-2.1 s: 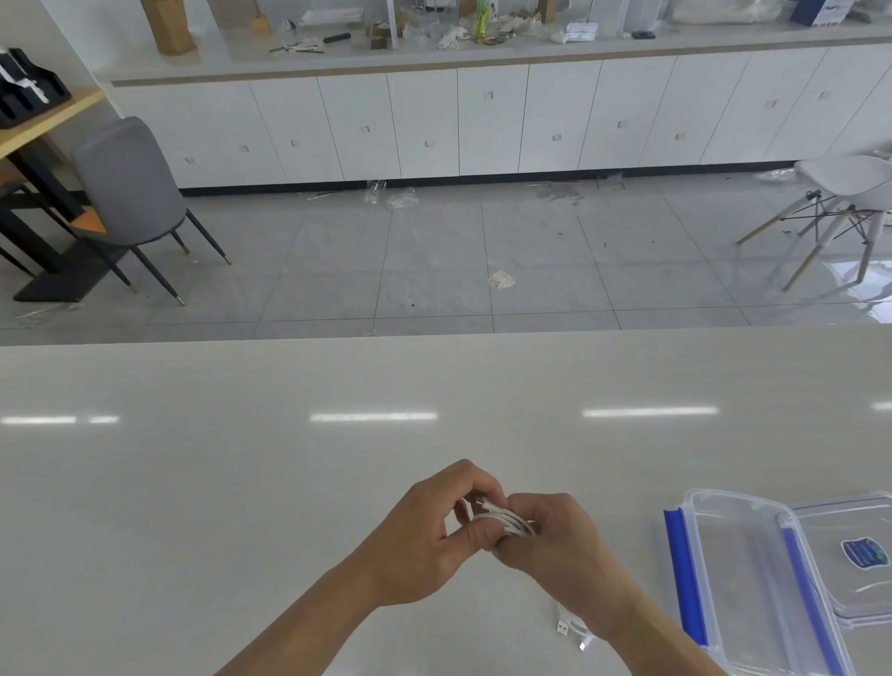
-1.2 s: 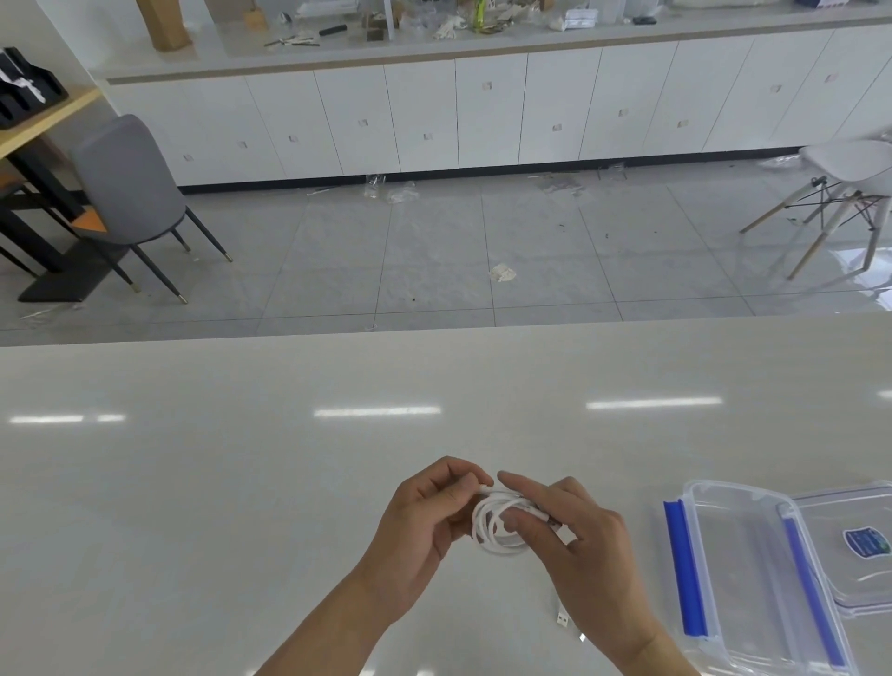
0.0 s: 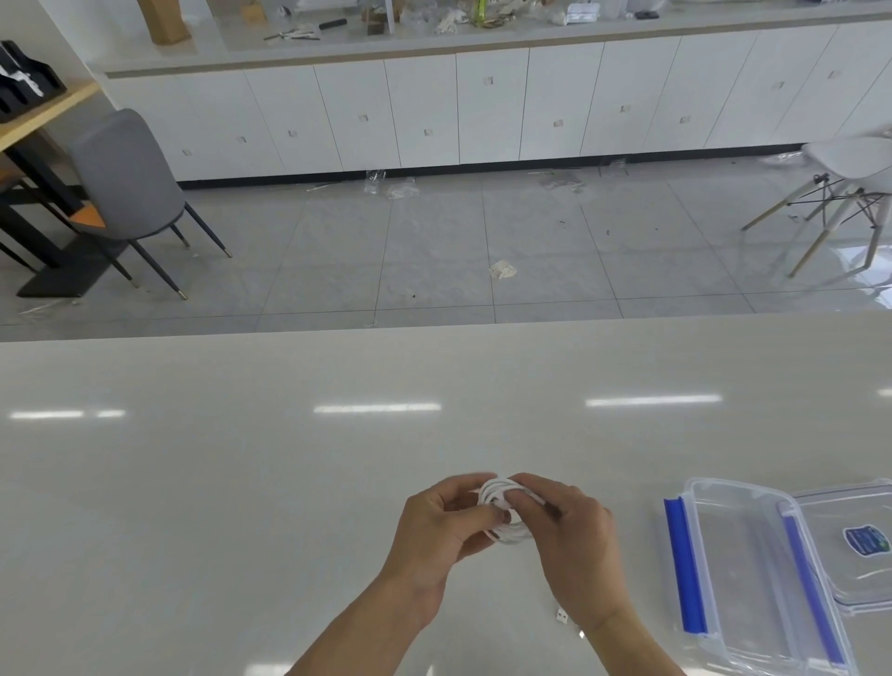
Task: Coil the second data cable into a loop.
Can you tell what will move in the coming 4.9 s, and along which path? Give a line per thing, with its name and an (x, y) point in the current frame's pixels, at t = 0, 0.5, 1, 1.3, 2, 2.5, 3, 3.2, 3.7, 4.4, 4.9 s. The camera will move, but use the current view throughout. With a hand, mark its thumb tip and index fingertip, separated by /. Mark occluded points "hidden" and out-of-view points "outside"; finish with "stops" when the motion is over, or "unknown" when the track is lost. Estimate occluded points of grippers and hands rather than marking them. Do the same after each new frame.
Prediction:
white data cable: (506, 509) (498, 513) (507, 526) (493, 537) (503, 526) (587, 579) (710, 560) (720, 553) (725, 543) (715, 521) (723, 525)
left hand: (507, 517)/(501, 483) (492, 515)/(488, 489) (504, 507)/(496, 505) (477, 493)/(484, 498) (489, 524)/(484, 500) (573, 570)/(562, 561) (725, 551)/(712, 541) (750, 533)/(738, 527) (733, 515)/(725, 516) (723, 515)/(710, 510) (730, 512)/(754, 529)
right hand: (513, 494)/(500, 485) (509, 505)/(490, 500) (507, 505)/(494, 510) (505, 526)/(498, 540) (514, 527)/(506, 512) (602, 589)/(599, 570) (753, 576)/(749, 563) (760, 569)/(761, 557) (764, 570)/(756, 559) (737, 541)/(760, 519) (762, 568)/(769, 517)

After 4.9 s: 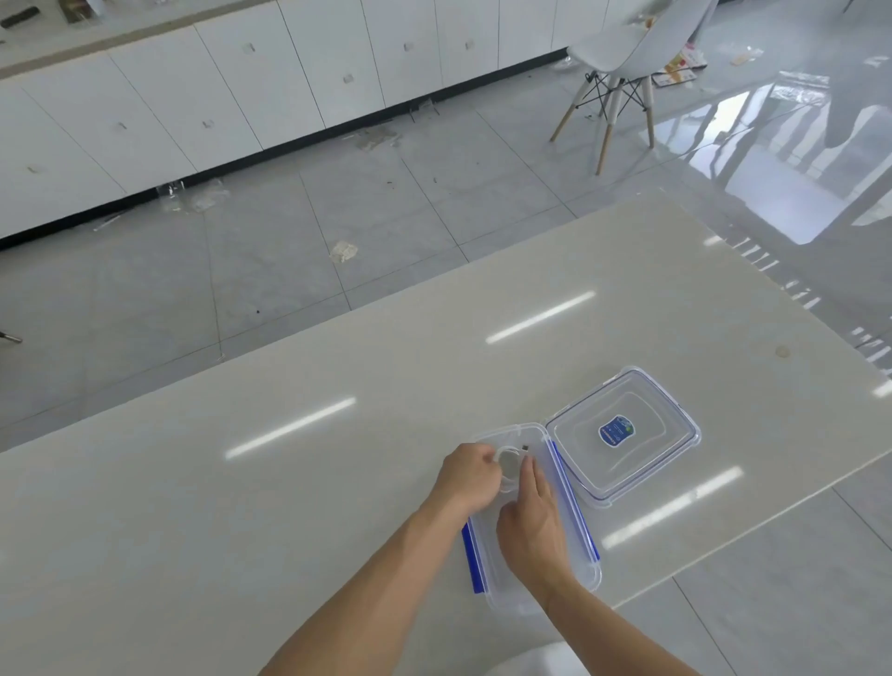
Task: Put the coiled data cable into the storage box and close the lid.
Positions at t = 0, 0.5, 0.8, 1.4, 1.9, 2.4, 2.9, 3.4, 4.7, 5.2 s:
white data cable: (402, 600) (402, 600) (402, 600) (404, 593) (402, 589) (433, 562) (530, 513) (516, 525) stops
left hand: (486, 467)/(501, 479) (368, 570)/(369, 554) (360, 618)/(356, 599) (374, 599)/(368, 595) (372, 598)/(370, 594) (408, 565)/(401, 563) (500, 503)/(505, 501) (493, 504)/(497, 498) (512, 476)/(502, 473) (549, 410)/(537, 398)
right hand: (522, 506)/(527, 452) (431, 562)/(422, 540) (406, 601)/(413, 575) (406, 588)/(413, 578) (409, 590)/(406, 585) (443, 557)/(437, 562) (546, 521)/(541, 518) (545, 538)/(536, 530) (557, 497)/(547, 487) (691, 445)/(694, 422)

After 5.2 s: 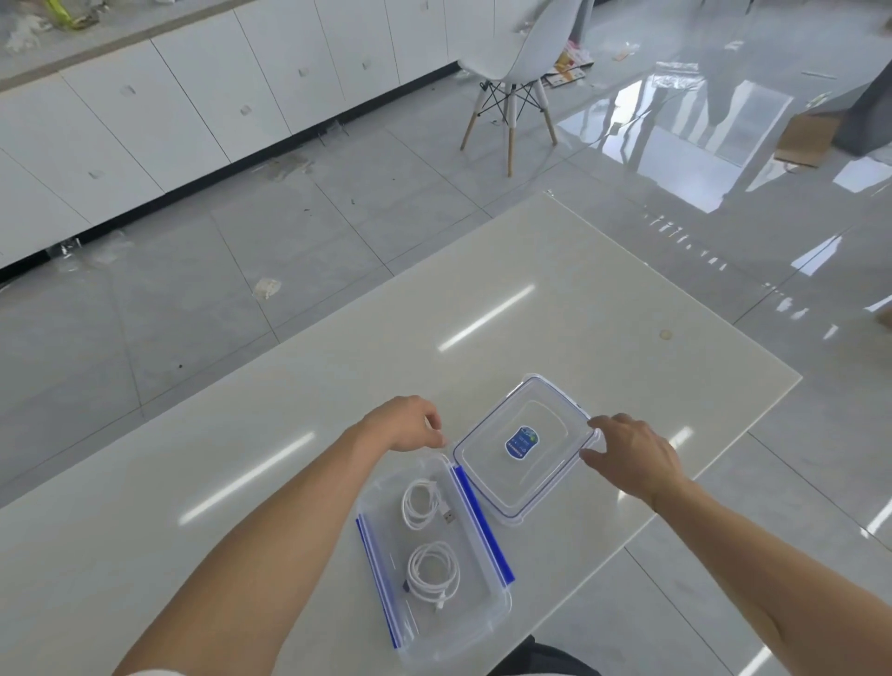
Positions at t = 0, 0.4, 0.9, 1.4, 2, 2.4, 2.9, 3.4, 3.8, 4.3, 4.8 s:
clear lid with blue label: (523, 443) (522, 444) (526, 417) (474, 416) (411, 532) (424, 550) stops
left hand: (445, 440)/(436, 427) (458, 449)/(442, 451) (477, 418)/(458, 390) (413, 401)/(398, 367) (356, 488)/(355, 463) (398, 477)/(406, 457) (406, 475)/(414, 454) (400, 533)/(364, 488) (428, 619)/(379, 547) (399, 595)/(347, 564) (350, 591)/(376, 584)
right hand: (585, 447)/(589, 421) (574, 442)/(590, 411) (581, 419)/(596, 408) (543, 428)/(548, 424) (492, 534)/(506, 571) (483, 608)/(490, 649) (491, 603)/(496, 649) (490, 595)/(500, 570) (486, 599)/(487, 541) (403, 590)/(386, 526) (391, 589)/(381, 525)

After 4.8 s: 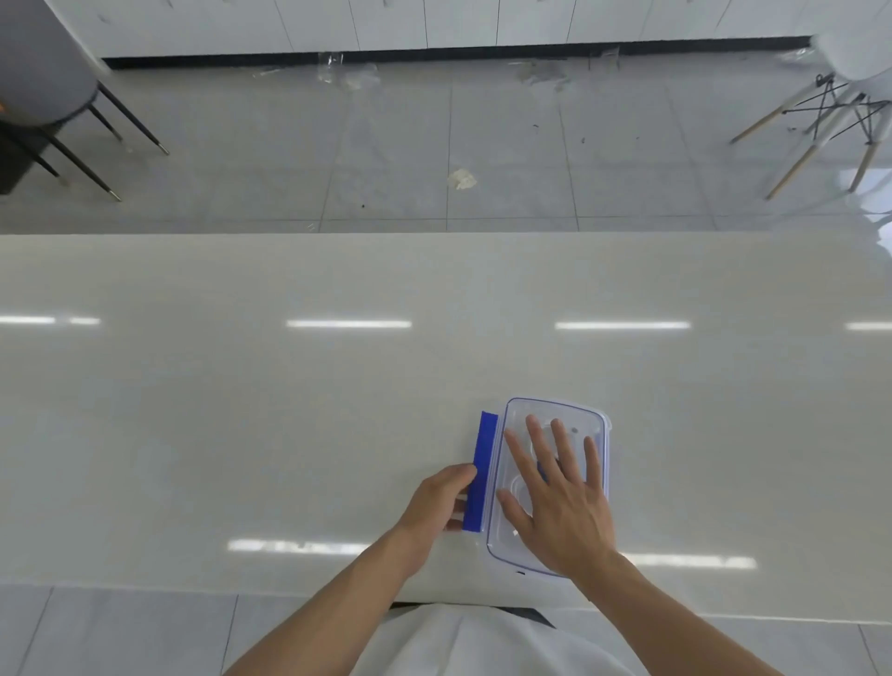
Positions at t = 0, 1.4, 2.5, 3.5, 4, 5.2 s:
clear storage box with blue latches: (545, 486) (543, 488) (536, 486) (539, 486) (540, 488) (509, 479)
clear lid with blue label: (548, 481) (549, 479) (550, 481) (558, 481) (558, 480) (507, 472)
left hand: (474, 464)/(490, 474) (492, 470)/(494, 435) (606, 519)/(587, 434) (601, 550)/(600, 435) (601, 548)/(602, 435) (489, 469)/(494, 432)
right hand: (504, 487)/(518, 433) (556, 474)/(563, 451) (610, 509)/(602, 496) (579, 493)/(596, 491) (575, 490)/(594, 502) (543, 462)/(559, 459)

